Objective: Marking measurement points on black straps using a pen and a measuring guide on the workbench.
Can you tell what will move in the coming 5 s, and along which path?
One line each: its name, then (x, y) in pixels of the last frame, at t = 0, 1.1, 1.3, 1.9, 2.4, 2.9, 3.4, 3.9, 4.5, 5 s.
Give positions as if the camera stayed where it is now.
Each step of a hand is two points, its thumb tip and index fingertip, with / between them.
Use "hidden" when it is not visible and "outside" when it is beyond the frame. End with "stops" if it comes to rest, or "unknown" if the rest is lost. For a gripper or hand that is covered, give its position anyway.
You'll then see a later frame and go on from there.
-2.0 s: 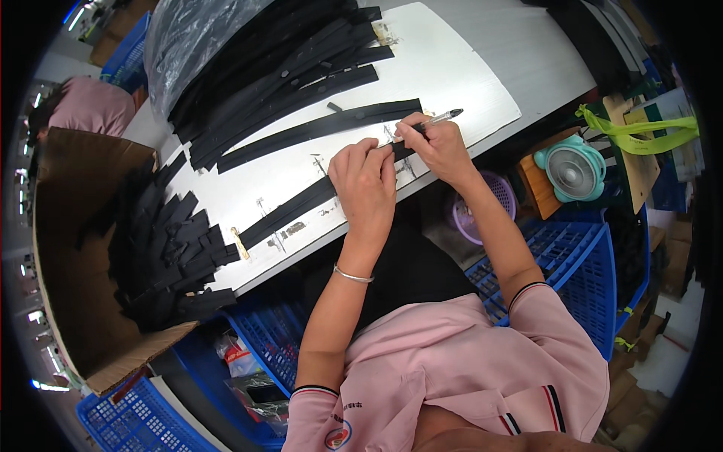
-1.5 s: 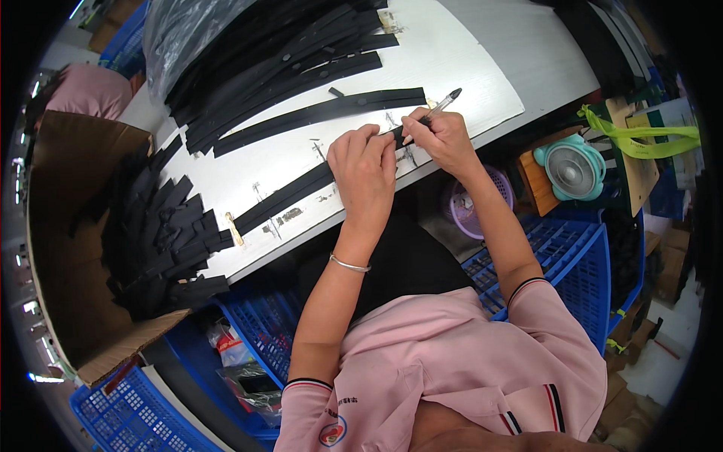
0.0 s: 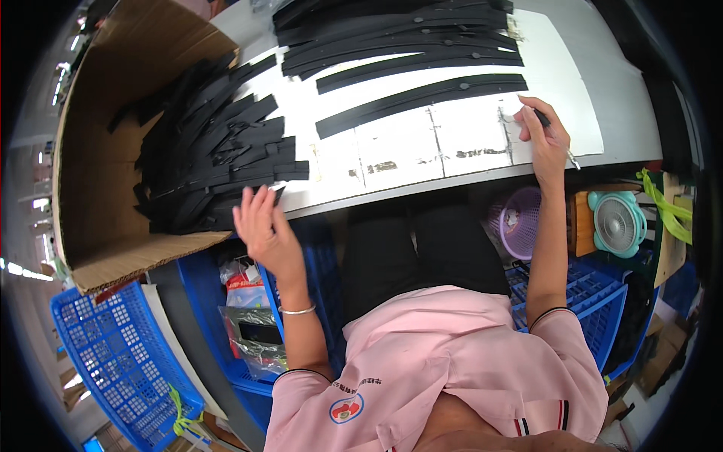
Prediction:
pen with black grip: (554, 136) (541, 178) (544, 177) (427, 133) (404, 138) (405, 139) (485, 119) (474, 119) (478, 126) (461, 127)
black zipper strap: (220, 211) (428, 138) stops
left hand: (281, 203)/(279, 187) (391, 187)/(355, 152) (382, 186)/(348, 149) (390, 186)/(354, 153) (394, 186)/(357, 153) (393, 187)/(357, 153) (390, 187)/(353, 155) (386, 188)/(350, 154) (429, 151)/(426, 145) (429, 151)/(425, 145)
right hand: (527, 111)/(521, 99) (527, 155)/(534, 138) (531, 153)/(536, 137) (387, 136)/(382, 134) (372, 141)/(373, 137) (374, 151)/(378, 155) (445, 117)/(445, 130) (444, 118)/(450, 131) (444, 122)/(449, 135) (438, 133)/(445, 141)

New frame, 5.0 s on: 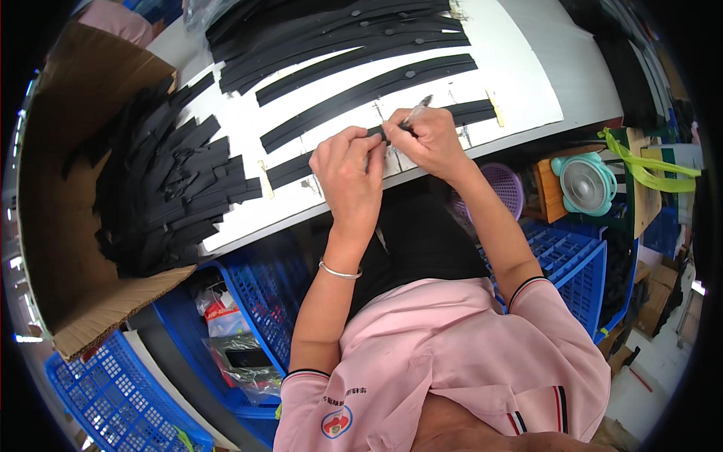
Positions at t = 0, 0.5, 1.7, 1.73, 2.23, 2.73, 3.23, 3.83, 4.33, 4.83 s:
pen with black grip: (410, 118) (496, 97) (492, 104) (498, 105) (510, 101) (505, 99) (471, 136) (496, 154) (484, 146) (353, 128)
black zipper strap: (378, 134) (378, 136) (373, 139) (373, 140) (365, 83) stops
black zipper strap: hidden hidden hidden hidden hidden (184, 200) (295, 152) (371, 135) stops
left hand: (380, 148)/(376, 142) (379, 147)/(376, 141) (436, 132)/(436, 115) (433, 136)/(433, 115) (379, 100)/(380, 77) (227, 197)/(225, 183) (400, 140)/(390, 113) (378, 179)/(346, 140) (347, 191)/(299, 163) (352, 188)/(304, 161)
right hand: (387, 127)/(395, 134) (466, 93)/(460, 104) (465, 106)/(463, 115) (470, 104)/(466, 114) (481, 94)/(473, 102) (476, 92)/(467, 101) (447, 117)/(449, 100) (482, 135)/(490, 112) (463, 120)/(461, 102) (317, 137)/(315, 139)

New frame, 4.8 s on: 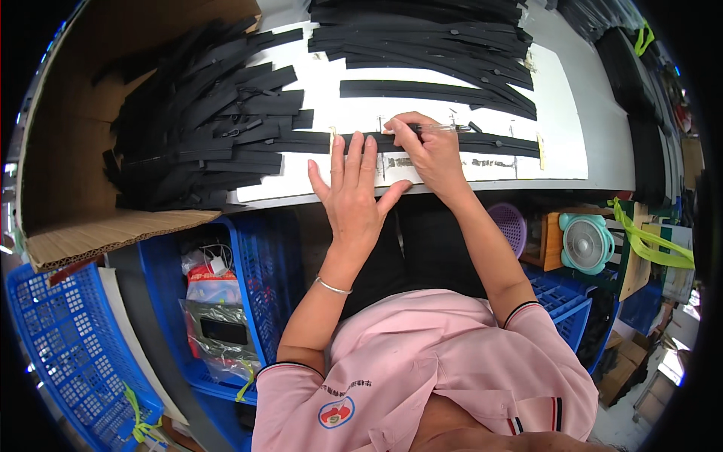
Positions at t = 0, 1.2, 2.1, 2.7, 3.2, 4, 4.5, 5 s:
pen with black grip: (427, 129) (481, 134) (483, 133) (480, 136) (550, 141) (526, 146) (526, 145) (559, 154)
black zipper strap: (438, 142) (434, 143) (439, 142) (440, 141) (436, 142) (431, 143) (427, 142) (438, 124)
left hand: (404, 183)/(370, 143) (402, 184)/(367, 143) (447, 160)/(442, 135) (441, 152)/(440, 145) (433, 151)/(435, 144) (493, 149)/(494, 144) (494, 150)/(494, 143) (468, 155)/(465, 126)
right hand: (393, 125)/(387, 126) (449, 126)/(439, 139) (460, 124)/(456, 131) (459, 133)/(460, 147) (528, 128)/(519, 135) (506, 136)/(504, 142) (507, 141)/(504, 147) (535, 142)/(527, 146)

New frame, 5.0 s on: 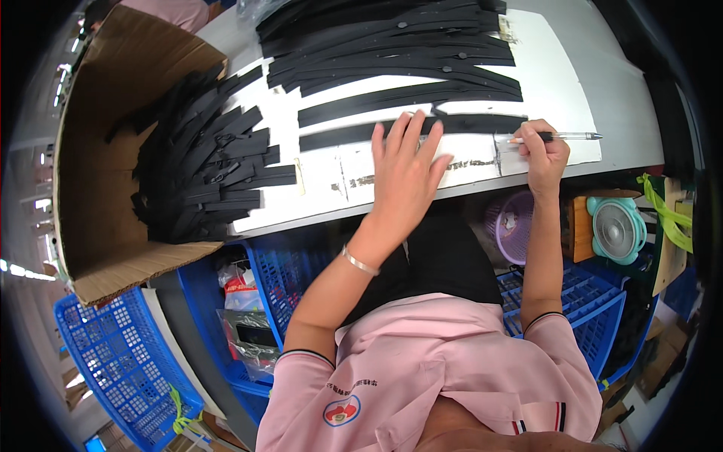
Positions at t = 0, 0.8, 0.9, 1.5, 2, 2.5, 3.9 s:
pen with black grip: (556, 137) (554, 131) (552, 132) (451, 197) (533, 191) (506, 174) (388, 148)
black zipper strap: (413, 127) (410, 100) stops
black zipper strap: hidden (225, 176) (240, 172) (334, 157) (413, 148) (409, 146) hidden
left hand: (444, 156)/(436, 125) (276, 173)/(273, 165) (295, 168)/(291, 160) (409, 170)/(403, 139) (390, 189)/(371, 154) (368, 194)/(340, 163) unknown
right hand: (524, 127)/(516, 133) (521, 121)/(513, 126) (520, 122)/(513, 126) (441, 174)/(443, 150) (527, 158)/(528, 141) (463, 141)/(459, 132) (355, 160)/(359, 161)

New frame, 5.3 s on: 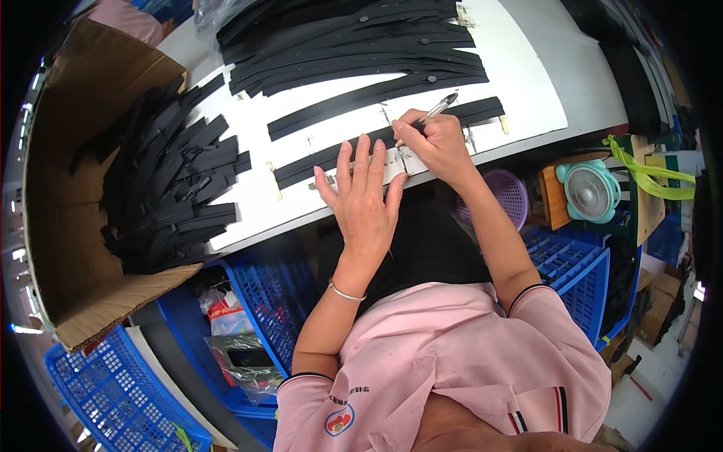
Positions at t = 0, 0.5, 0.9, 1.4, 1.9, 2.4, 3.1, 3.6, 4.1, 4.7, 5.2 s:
pen with black grip: (427, 118) (490, 101) (497, 102) (483, 104) (484, 106) (489, 109) (515, 107) (513, 103) (438, 177) (500, 160) (479, 147)
black zipper strap: (386, 137) (382, 138) (385, 138) (381, 140) (379, 141) (383, 141) (372, 94) stops
black zipper strap: hidden hidden hidden hidden hidden hidden hidden (168, 219) (298, 176) (385, 139) (385, 140)
left hand: (402, 178)/(381, 146) (395, 177)/(377, 146) (405, 171)/(389, 142) (452, 127)/(450, 121) (450, 128)/(446, 124) (445, 130)/(447, 115) (354, 125)/(360, 96) (234, 203)/(233, 191) (405, 161)/(392, 126) (354, 192)/(322, 159) (344, 193)/(308, 163)
right hand: (395, 126)/(402, 136) (451, 101)/(444, 112) (468, 95)/(463, 107) (459, 100)/(459, 109) (463, 107)/(462, 117) (467, 109)/(464, 120) (483, 100)/(476, 111) (480, 97)/(473, 104) (420, 155)/(419, 132) (481, 144)/(495, 118) (440, 127)/(439, 105)

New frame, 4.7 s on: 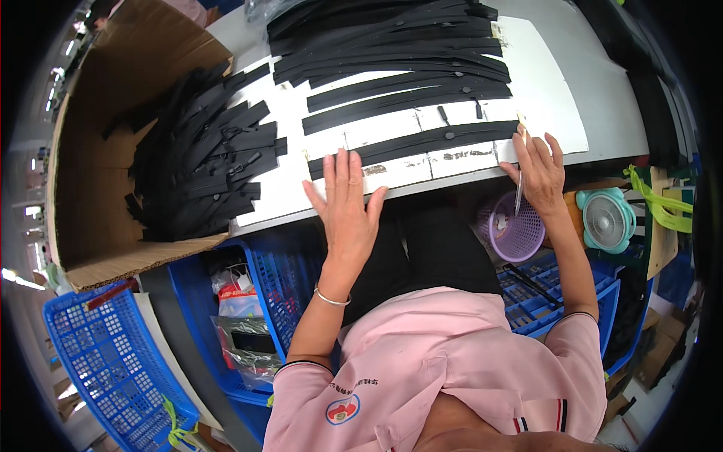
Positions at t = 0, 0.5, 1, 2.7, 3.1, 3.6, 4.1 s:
pen with black grip: (521, 175) (500, 158) (392, 130) (473, 128) (447, 162) (452, 159) (463, 130)
right hand: (504, 159)/(518, 133) (466, 136)/(467, 116) (359, 140)/(364, 146) (432, 124)/(430, 123) (431, 145)/(428, 133) (429, 142)/(428, 128) (430, 130)/(431, 132)

